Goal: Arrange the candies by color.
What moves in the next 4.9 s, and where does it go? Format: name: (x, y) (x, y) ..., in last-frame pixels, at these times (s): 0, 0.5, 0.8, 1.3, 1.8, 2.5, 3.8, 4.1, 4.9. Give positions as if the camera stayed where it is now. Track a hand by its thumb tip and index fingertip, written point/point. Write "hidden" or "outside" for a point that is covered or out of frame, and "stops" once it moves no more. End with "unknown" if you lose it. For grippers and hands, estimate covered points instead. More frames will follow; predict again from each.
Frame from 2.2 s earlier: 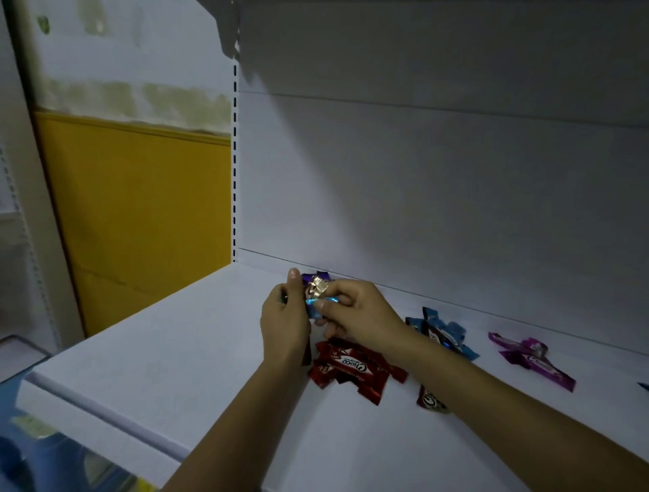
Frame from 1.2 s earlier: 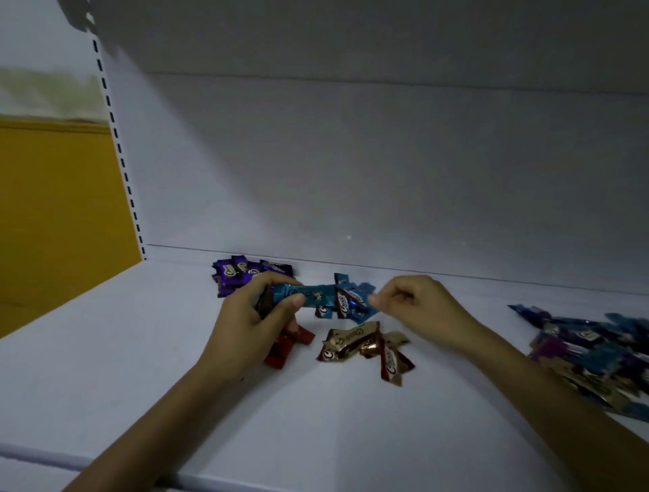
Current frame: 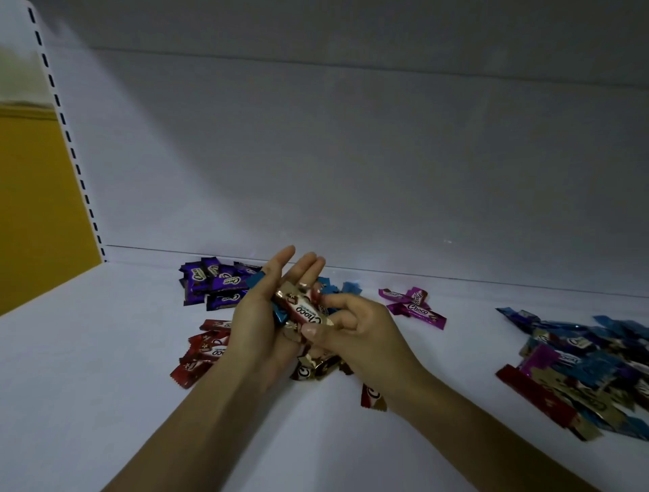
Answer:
gold and red Choco candy: (300, 307) (359, 266) (371, 266) (346, 389) (346, 389) (346, 389) hidden hidden hidden
gold and red Choco candy: hidden (347, 301) (319, 270) (355, 295) (355, 363) hidden hidden hidden hidden
blue candy: (272, 302) (281, 297) (286, 295) (311, 309) (279, 311) (339, 264) (334, 296) hidden hidden
left hand: (284, 262)/(302, 244) (346, 294)/(362, 301) (306, 274)/(319, 283) (337, 292)/(354, 298) (273, 259)/(308, 250) (383, 340)/(379, 311) outside/(598, 316) outside/(582, 316) outside/(648, 326)
right hand: (301, 326)/(309, 296) (354, 287)/(348, 283) (374, 288)/(373, 289) (367, 286)/(364, 297) (357, 332)/(365, 339) (341, 261)/(342, 265) outside (647, 304)/(648, 313) outside/(633, 324)

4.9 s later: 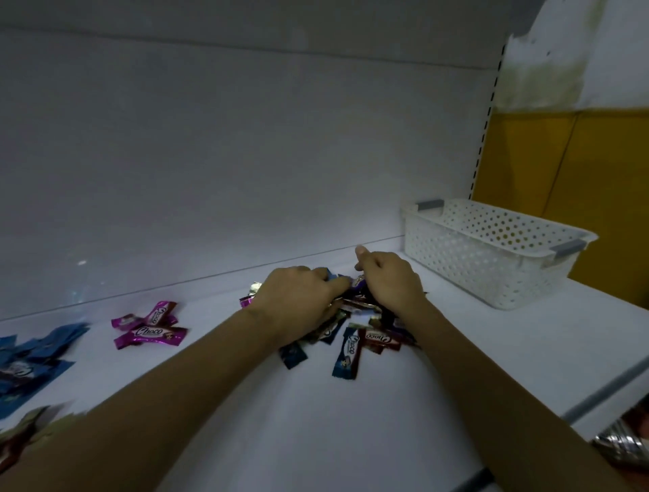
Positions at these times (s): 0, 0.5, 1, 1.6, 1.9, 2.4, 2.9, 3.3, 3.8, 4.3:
blue and brown Choco candy: hidden (315, 236) (146, 238) hidden hidden hidden hidden hidden hidden hidden
bunch of mixed candies: (324, 314) (252, 291) (16, 325) outside outside outside outside outside outside outside
gold candy: hidden hidden (61, 251) outside outside outside hidden hidden hidden hidden
left hand: (348, 295)/(351, 272) (290, 232)/(300, 234) (48, 232)/(67, 232) outside outside outside outside outside outside outside
right hand: (360, 244)/(358, 271) (344, 202)/(319, 222) (143, 235)/(139, 236) outside outside outside outside outside outside outside

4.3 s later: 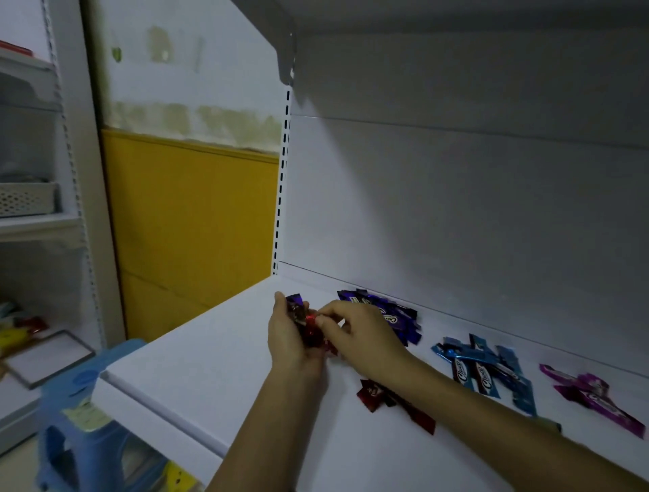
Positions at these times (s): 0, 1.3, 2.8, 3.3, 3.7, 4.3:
bunch of mixed candies: (302, 320) (370, 341) (386, 339) (356, 328) (361, 330) (393, 358)
red and gold candy: (312, 323) (535, 421) hidden hidden hidden hidden
blue and brown Choco candy: hidden hidden (396, 324) (393, 290) (423, 300) hidden
pink candy: hidden (358, 393) (371, 402) (353, 379) (363, 393) (380, 418)
left hand: (285, 290)/(309, 297) (392, 332)/(387, 314) (413, 334)/(405, 288) (362, 303)/(375, 309) (374, 306)/(384, 315) (423, 350)/(392, 287)
right hand: (315, 318)/(307, 319) (551, 433)/(561, 433) (398, 310)/(391, 322) (406, 280)/(404, 291) (437, 294)/(431, 295) (406, 321)/(404, 345)

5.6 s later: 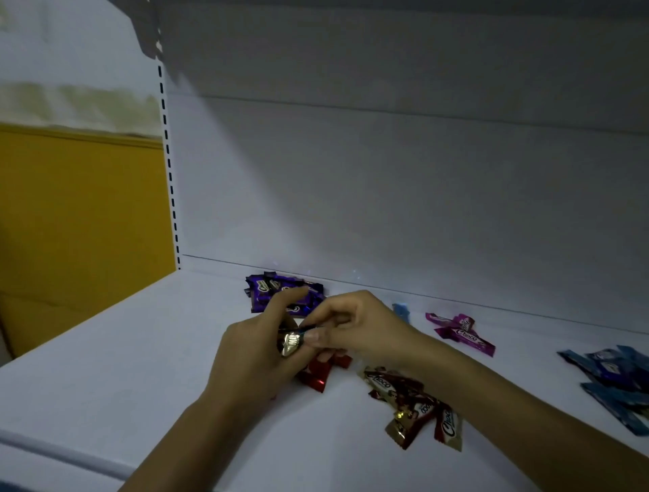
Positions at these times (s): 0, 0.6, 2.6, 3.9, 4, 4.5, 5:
bunch of mixed candies: (290, 342) (276, 330) (218, 337) hidden hidden hidden hidden
blue and brown Choco candy: (307, 329) (368, 311) hidden hidden hidden hidden hidden
purple Choco candy: hidden (290, 319) (279, 268) hidden hidden hidden hidden
red candy: hidden hidden (219, 325) (313, 337) stops
gold and red Choco candy: hidden hidden hidden (263, 293) (273, 292) (398, 350) (413, 375)
pink candy: hidden hidden (217, 346) (266, 314) (265, 313) (296, 333) (422, 325)
left hand: (322, 340)/(310, 290) (307, 324)/(277, 269) (226, 299)/(242, 305) (269, 305)/(262, 280) (271, 305)/(263, 280) (307, 340)/(313, 304) (423, 321)/(426, 314)
right hand: (303, 335)/(300, 327) (370, 304)/(380, 299) (285, 263)/(283, 265) (305, 321)/(306, 315) (298, 293)/(302, 300) (386, 339)/(387, 337) (447, 319)/(446, 318)

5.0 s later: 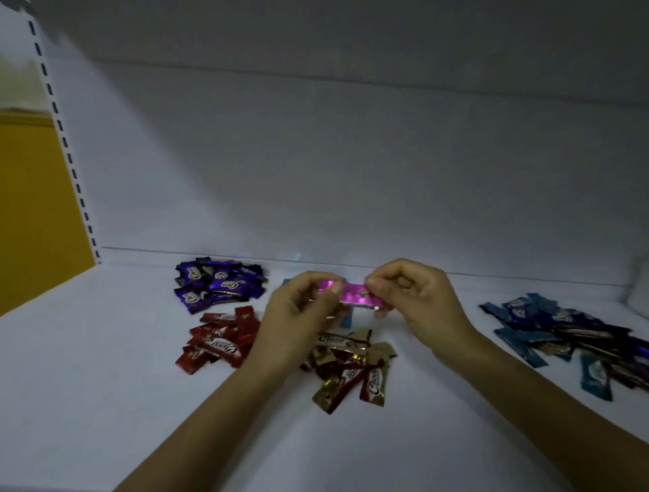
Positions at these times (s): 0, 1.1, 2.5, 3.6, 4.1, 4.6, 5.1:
pink candy: (353, 294) (400, 299) (400, 299) (400, 299) hidden hidden hidden
bunch of mostly gold candies: hidden hidden (586, 354) (545, 312) (426, 285) (326, 312) (323, 334)
pink candy: hidden hidden (569, 342) (537, 289) (408, 254) (394, 270) (396, 275)
gold candy: hidden hidden hidden hidden hidden (354, 295) (386, 310)
shiny gold candy: hidden hidden hidden hidden hidden (310, 292) (306, 309)
left hand: (342, 290)/(348, 283) (554, 391)/(538, 333) (645, 394)/(586, 300) (552, 297)/(553, 287) (449, 275)/(441, 277) (360, 307)/(338, 302) (355, 309)/(343, 310)
right hand: (368, 285)/(366, 285) (578, 354)/(565, 349) (585, 302)/(569, 312) (607, 286)/(573, 274) (428, 259)/(434, 261) (413, 276)/(415, 281) (387, 293)/(390, 299)

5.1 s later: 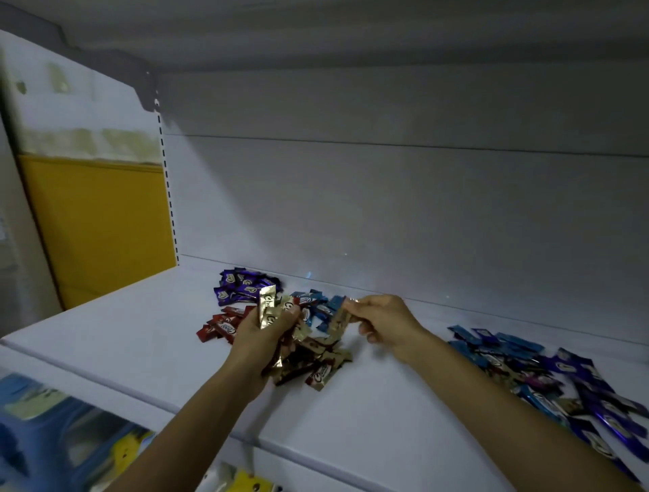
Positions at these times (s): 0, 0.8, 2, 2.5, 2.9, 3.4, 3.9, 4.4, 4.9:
bunch of mostly gold candies: (276, 325) (303, 354) (290, 325) (193, 324) (197, 324) (244, 337) (315, 326) (295, 326) (320, 345)
gold and red Choco candy: (289, 305) (348, 343) (365, 385) stops
purple Choco candy: hidden hidden (339, 319) (262, 256) (234, 274) hidden hidden hidden hidden
gold candy: hidden hidden hidden (210, 310) (217, 315) (347, 353) hidden hidden hidden
shiny gold candy: (267, 305) (302, 331) (289, 309) (183, 312) (188, 309) (257, 314) (332, 320) (360, 341) hidden
gold and red Choco candy: hidden hidden hidden hidden hidden hidden hidden (305, 316) (366, 330)
left hand: (300, 311)/(298, 312) (325, 339)/(325, 333) (307, 312)/(310, 314) (206, 302)/(212, 313) (208, 303)/(212, 301) (246, 300)/(252, 307) (317, 303)/(331, 291) (311, 329)/(314, 329) (329, 360)/(341, 354)
right hand: (343, 306)/(345, 312) (357, 332)/(354, 333) (354, 309)/(352, 317) (275, 259)/(271, 263) (216, 303)/(220, 308) (348, 330)/(344, 330) (334, 329)/(336, 320) (371, 339)/(369, 339) (364, 322)/(360, 321)

